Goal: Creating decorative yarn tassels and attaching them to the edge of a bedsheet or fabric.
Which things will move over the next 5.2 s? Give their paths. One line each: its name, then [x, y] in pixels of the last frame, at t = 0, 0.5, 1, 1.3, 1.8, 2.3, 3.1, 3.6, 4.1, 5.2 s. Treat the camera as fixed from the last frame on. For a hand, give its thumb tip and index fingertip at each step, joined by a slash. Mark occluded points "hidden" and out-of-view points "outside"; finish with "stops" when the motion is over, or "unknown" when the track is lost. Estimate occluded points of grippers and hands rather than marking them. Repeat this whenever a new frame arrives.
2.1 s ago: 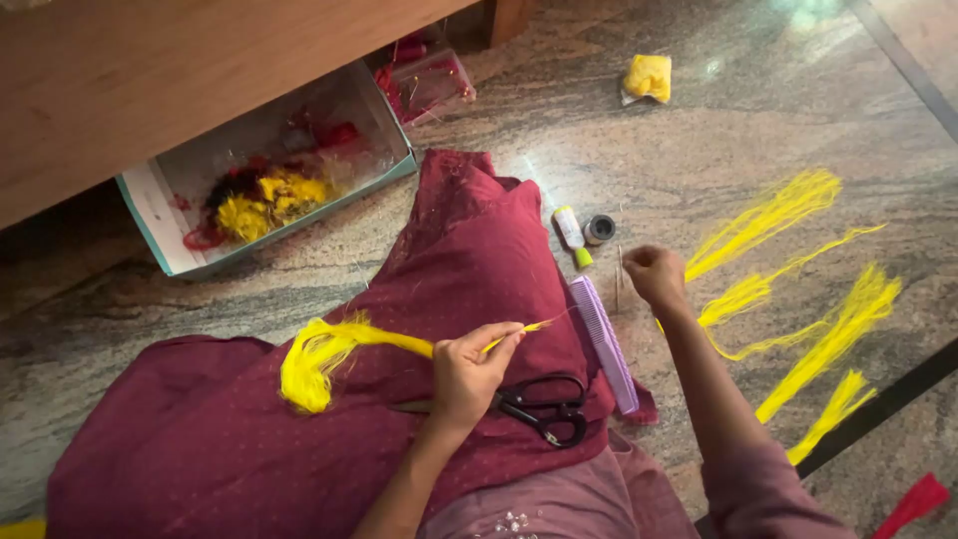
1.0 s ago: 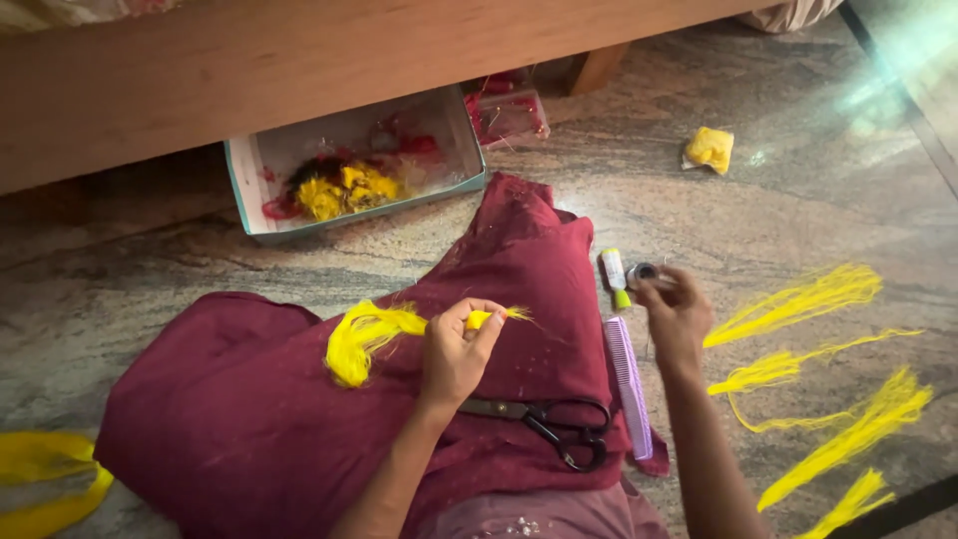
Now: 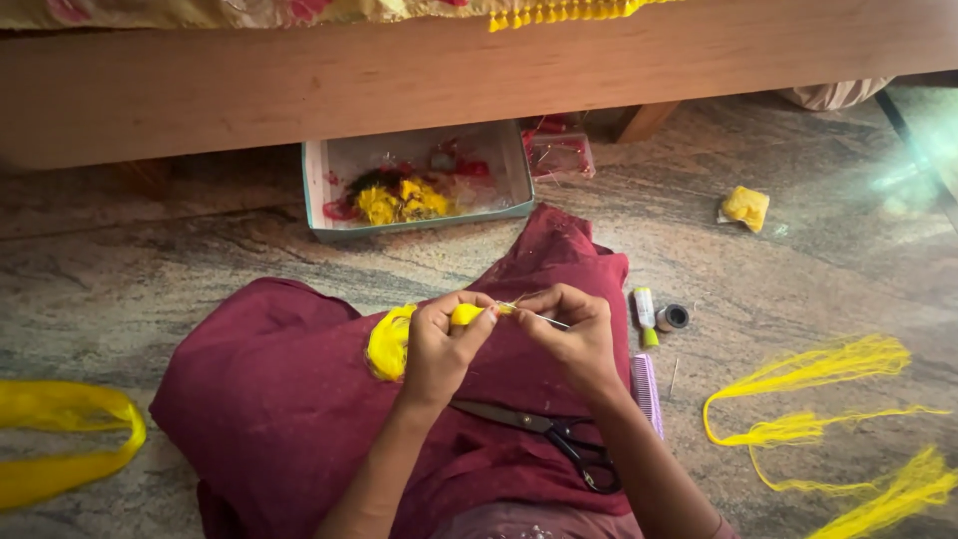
yellow silk thread bundle: [404, 329] [398, 331] [396, 336] [398, 337] [400, 339] [449, 324] [447, 323] [439, 333] [451, 326] [432, 334]
long metal needle: [545, 319] [525, 325] [496, 305] [497, 305] [496, 346] hidden hidden [506, 347] [511, 358] [529, 319]
left hand: [493, 313]/[495, 310] [472, 314]/[475, 313] [460, 308]/[465, 307] [457, 306]/[465, 308] [468, 316]/[468, 315] [418, 285]/[477, 300] [493, 308]/[498, 299] [481, 307]/[485, 303] [514, 333]/[499, 306] [516, 316]/[512, 310]
right hand: [524, 316]/[522, 311] [503, 319]/[502, 316] [493, 323]/[490, 319] [490, 321]/[488, 318] [487, 317]/[481, 301] [499, 303]/[502, 300] [509, 305]/[502, 308] [500, 305]/[495, 303] [509, 306]/[503, 311] [532, 327]/[529, 317]

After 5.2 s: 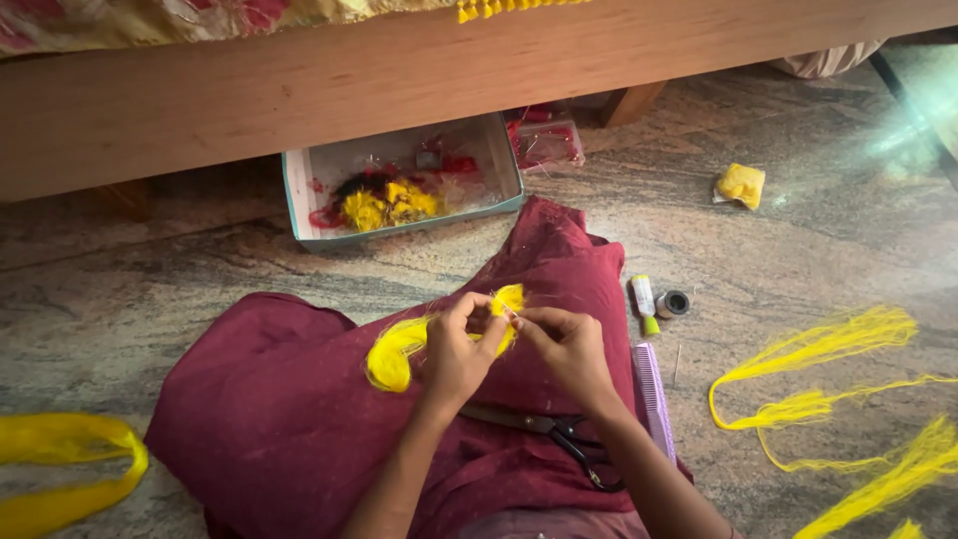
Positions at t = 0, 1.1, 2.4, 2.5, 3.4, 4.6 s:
yellow silk thread bundle: [419, 337] [444, 334] [438, 324] [444, 321] [473, 187] [552, 219]
long metal needle: [516, 316] [499, 329] [483, 311] [481, 311] [571, 96] [574, 147]
left hand: [503, 314]/[498, 308] [469, 310]/[473, 316] [472, 309]/[473, 308] [444, 290]/[469, 304] [352, 350]/[374, 352] [534, 155]/[553, 128]
right hand: [521, 323]/[518, 313] [564, 350]/[555, 348] [492, 320]/[490, 302] [491, 321]/[488, 303] [581, 101]/[575, 108] [595, 145]/[597, 128]

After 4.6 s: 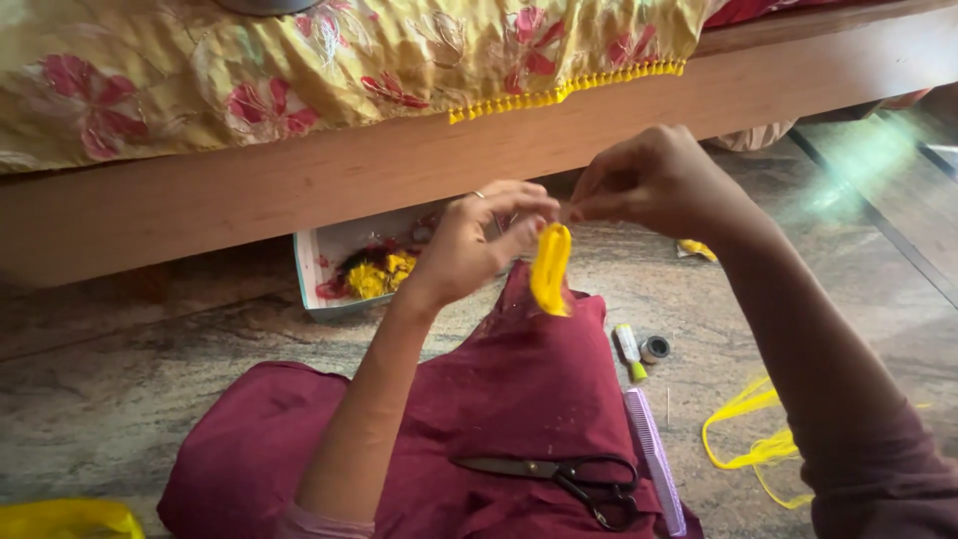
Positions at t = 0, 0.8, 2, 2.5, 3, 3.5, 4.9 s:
yellow silk thread bundle: [551, 266] [533, 288] [548, 289] [607, 275] [564, 363] [547, 365] [519, 372]
long metal needle: [564, 210] [503, 167] [578, 192] hidden hidden hidden [453, 406]
purple plastic comb: [656, 461] [656, 461] [656, 461] [654, 403] [589, 297] [600, 288] [561, 314]
left hand: [534, 217]/[547, 196] [514, 209]/[522, 208] [574, 212]/[582, 213] [590, 286]/[594, 297] [514, 404]/[524, 407] [488, 407]/[495, 404] [452, 408]/[451, 401]
right hand: [581, 208]/[580, 195] [539, 236]/[518, 231] [642, 384]/[660, 370] [660, 450]/[668, 452] [600, 362]/[585, 346] [626, 335]/[627, 322] [590, 359]/[576, 326]

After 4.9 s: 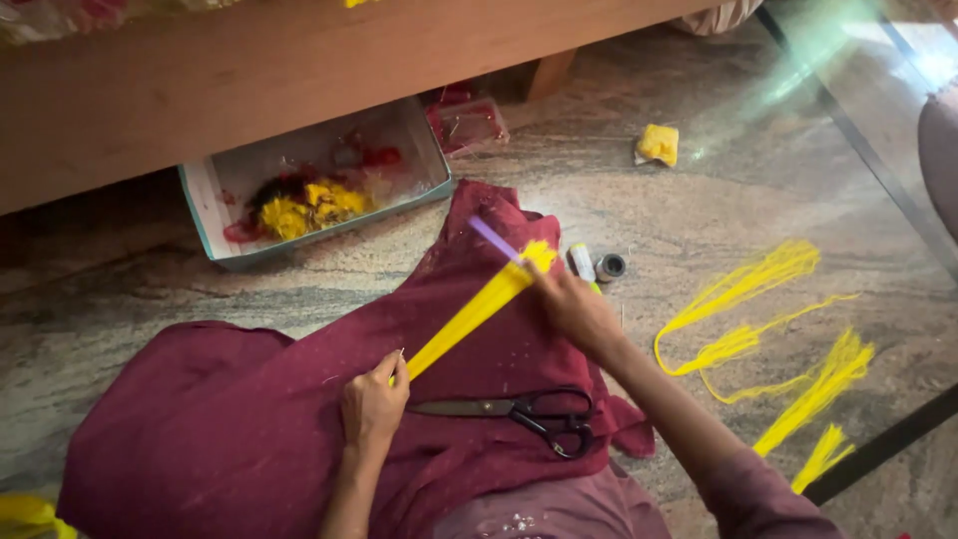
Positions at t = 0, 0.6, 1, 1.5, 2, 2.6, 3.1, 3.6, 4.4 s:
purple plastic comb: [506, 250] [521, 218] [525, 217] [549, 235] [531, 259] [518, 278] [552, 248] [430, 325] [570, 248]
right hand: [548, 295]/[531, 260] [550, 270]/[546, 232] [553, 276]/[548, 233] [583, 282]/[569, 245] [571, 315]/[556, 275] [566, 329]/[546, 293] [574, 301]/[571, 259] [505, 361]/[475, 331] [595, 287]/[597, 275]

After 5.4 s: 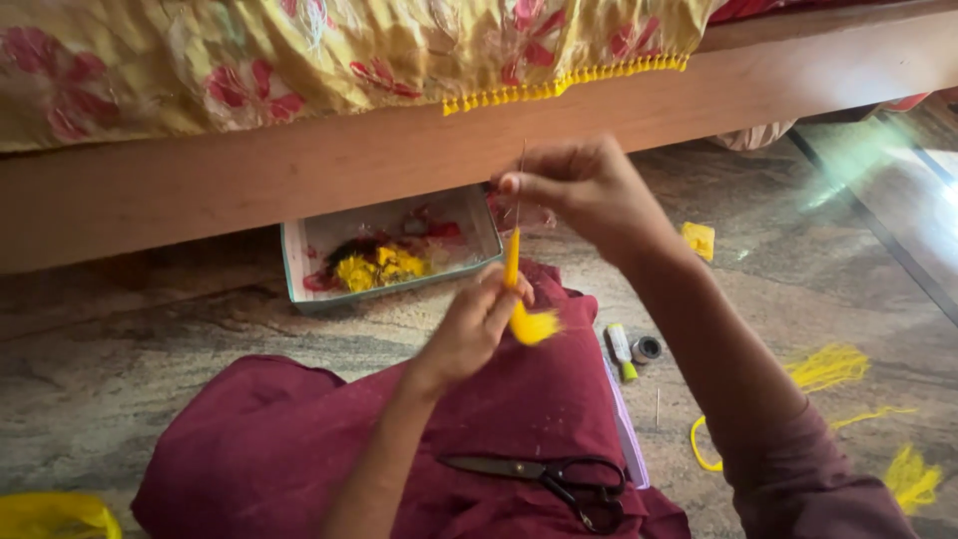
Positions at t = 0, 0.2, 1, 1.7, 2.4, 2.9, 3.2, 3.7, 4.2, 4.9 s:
yellow silk thread bundle: [516, 292] [509, 283] [522, 278] [500, 301] [501, 318] [502, 293] [513, 339] [508, 343] [503, 324] [565, 332]
long metal needle: [519, 183] [540, 140] [512, 166] [503, 146] [499, 305] hidden hidden hidden [542, 314] [578, 244]
left hand: [523, 292]/[531, 304] [493, 366]/[495, 358] [511, 205]/[532, 197] [500, 228]/[513, 236] [500, 268]/[524, 282] [501, 268]/[518, 273] [503, 277]/[518, 263] [521, 299]/[531, 260] [502, 277]/[510, 236] [536, 288]/[553, 240]
right hand: [509, 185]/[500, 182] [531, 135]/[524, 128] [508, 160]/[497, 152] [497, 140]/[494, 146] [501, 353]/[494, 336] [500, 349]/[488, 338] [518, 298]/[505, 266] [525, 297]/[519, 297] [533, 322]/[531, 268] [584, 241]/[568, 213]

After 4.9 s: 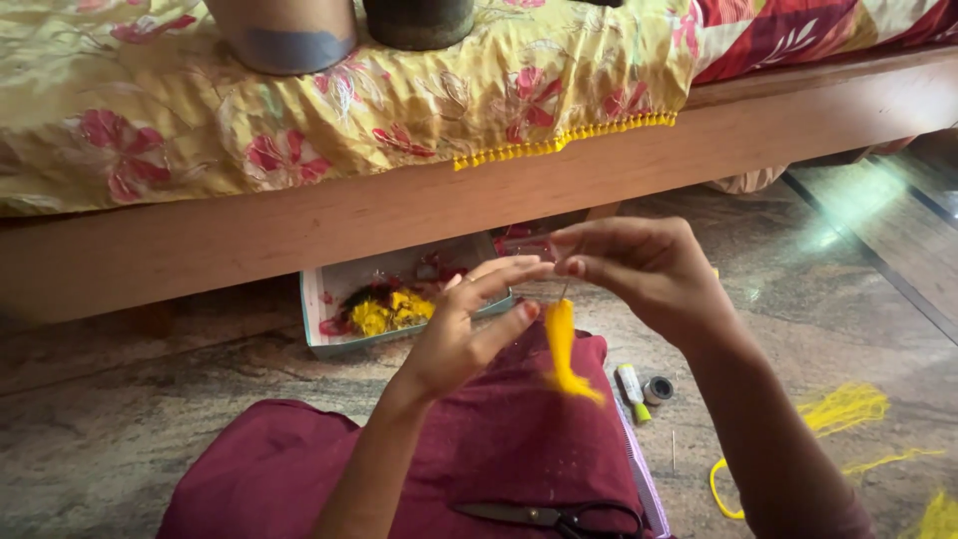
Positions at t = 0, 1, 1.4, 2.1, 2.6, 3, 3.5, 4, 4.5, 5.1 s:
yellow silk thread bundle: [563, 352] [477, 284] [404, 282] [435, 315] [556, 227] [565, 297] [474, 265] [344, 233] [396, 288] [393, 306]
long metal needle: [570, 269] hidden hidden [556, 444] stops
left hand: [534, 312]/[548, 266] [421, 227]/[424, 239] [318, 198]/[318, 209] [420, 268]/[413, 276] [380, 409]/[375, 408] [511, 274]/[542, 274] [440, 148]/[502, 139] [327, 55]/[416, 70] [433, 171]/[492, 165] [424, 189]/[487, 185]
right hand: [577, 266]/[560, 240] [613, 260]/[606, 262] [627, 367]/[619, 363] [445, 279]/[424, 269] [569, 154]/[563, 179] [507, 242]/[514, 255] [527, 341]/[516, 345] [561, 338]/[551, 332] [435, 260]/[420, 241] [422, 266]/[415, 256]

